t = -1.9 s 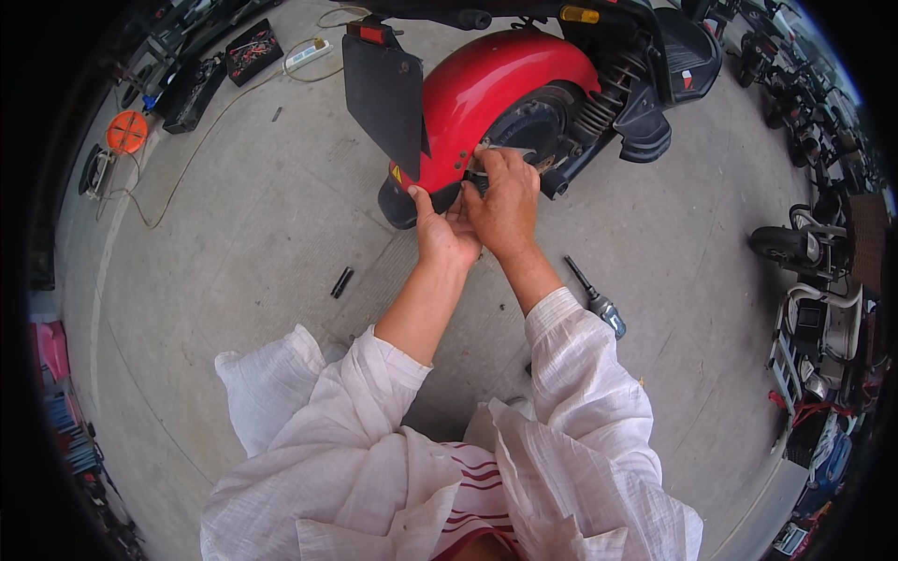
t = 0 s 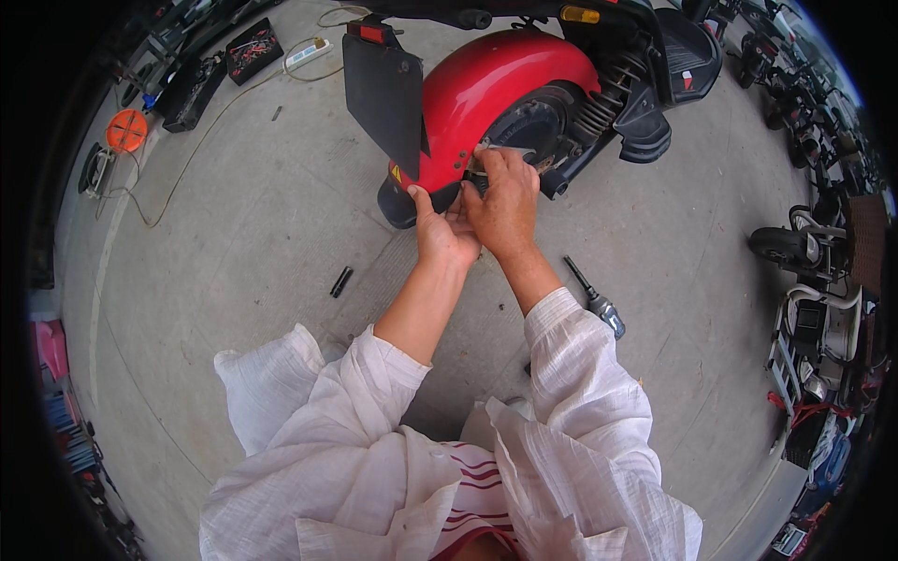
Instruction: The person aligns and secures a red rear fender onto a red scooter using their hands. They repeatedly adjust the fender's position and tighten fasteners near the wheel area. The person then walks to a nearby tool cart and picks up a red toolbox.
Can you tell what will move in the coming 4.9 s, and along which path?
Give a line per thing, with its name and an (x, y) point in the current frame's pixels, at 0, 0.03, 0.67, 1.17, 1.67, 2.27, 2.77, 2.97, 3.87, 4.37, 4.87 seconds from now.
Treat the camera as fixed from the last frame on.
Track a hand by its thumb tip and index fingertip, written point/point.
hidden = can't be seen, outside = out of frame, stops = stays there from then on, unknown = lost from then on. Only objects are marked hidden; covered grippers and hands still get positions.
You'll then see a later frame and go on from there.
red rear fender: (474, 81) (474, 81) (474, 82) (475, 81) (475, 82) (474, 81) (474, 82) (473, 82) (467, 88) (474, 89) (459, 111)

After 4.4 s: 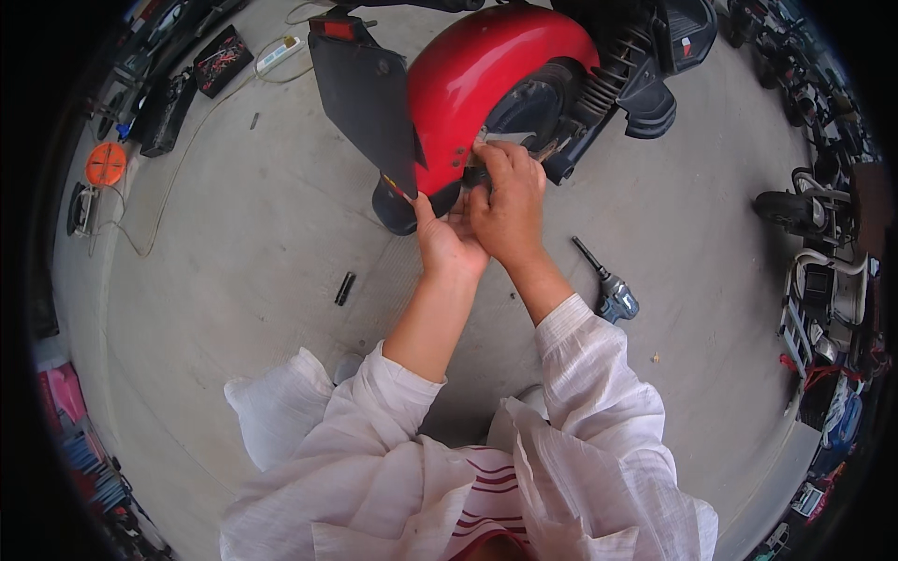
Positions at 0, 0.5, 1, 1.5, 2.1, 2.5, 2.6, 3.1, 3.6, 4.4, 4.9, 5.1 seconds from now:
red rear fender: (463, 76) (451, 102) (463, 97) (465, 96) (469, 81) (471, 71) (478, 69) (484, 64) (470, 76) stops
left hand: (408, 189)/(460, 172) (403, 193)/(468, 177) (402, 190)/(465, 176) (401, 191)/(469, 178) (397, 187)/(458, 184) (394, 184)/(450, 179) (394, 183)/(451, 179) (391, 196)/(425, 218) (433, 297)/(442, 304) (444, 319)/(452, 319) stops
right hand: (485, 185)/(480, 149) (489, 187)/(483, 149) (485, 182)/(480, 150) (482, 185)/(483, 149) (458, 198)/(457, 181) (447, 193)/(442, 179) (445, 191)/(440, 179) (432, 184)/(425, 174) (445, 179)/(430, 173) (454, 174)/(439, 171) stops

